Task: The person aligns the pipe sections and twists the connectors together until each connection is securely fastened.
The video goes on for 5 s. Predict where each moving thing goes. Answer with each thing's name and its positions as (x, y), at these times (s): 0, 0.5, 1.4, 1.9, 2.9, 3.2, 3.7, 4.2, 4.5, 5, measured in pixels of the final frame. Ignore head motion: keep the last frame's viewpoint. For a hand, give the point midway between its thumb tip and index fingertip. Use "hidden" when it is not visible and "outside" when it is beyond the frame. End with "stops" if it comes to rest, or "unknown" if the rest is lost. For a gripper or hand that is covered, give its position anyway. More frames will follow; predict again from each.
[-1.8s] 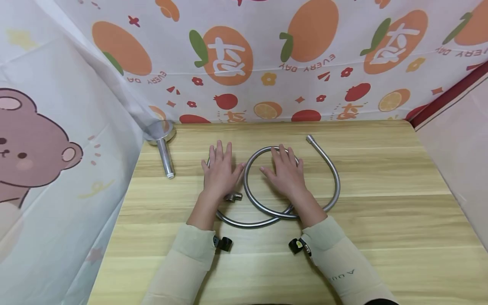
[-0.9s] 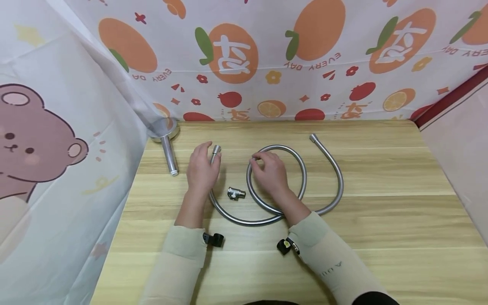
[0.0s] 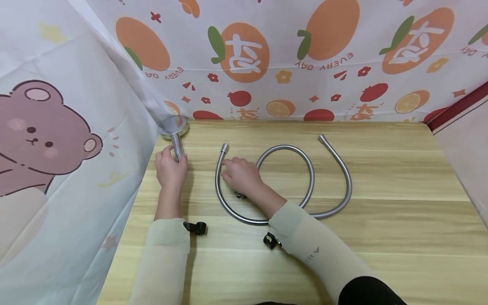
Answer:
chrome shower head: (175, 136) (175, 136) (174, 138) (171, 139) (187, 136) (186, 133) (190, 130) stops
flexible metal shower hose: (301, 204) (300, 203) (300, 209) (306, 208) (296, 184) (287, 177) (282, 174) (277, 172) (277, 168) (276, 166)
left hand: (164, 150) (166, 150) (166, 158) (170, 154) (194, 148) (193, 144) (198, 141) stops
right hand: (209, 168) (199, 176) (206, 180) (210, 168) (215, 156) (217, 153) (224, 154) (227, 149) (221, 156) (217, 162)

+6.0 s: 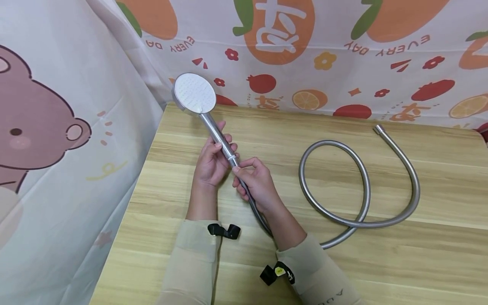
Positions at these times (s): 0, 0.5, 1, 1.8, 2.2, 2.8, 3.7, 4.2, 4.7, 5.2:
left hand: (211, 132) (207, 132) (209, 136) (206, 142) (207, 141) (207, 139) (207, 139) (205, 136) (200, 129) (200, 130)
right hand: (222, 167) (213, 168) (212, 168) (212, 168) stops

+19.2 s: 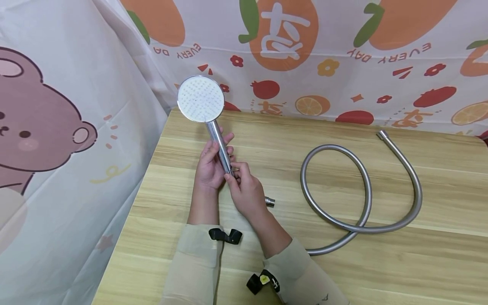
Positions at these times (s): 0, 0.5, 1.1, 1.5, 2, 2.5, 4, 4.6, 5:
right hand: (215, 169) (215, 169) (215, 172) (213, 173) (214, 171) (214, 171) (215, 171) (218, 172) (230, 173)

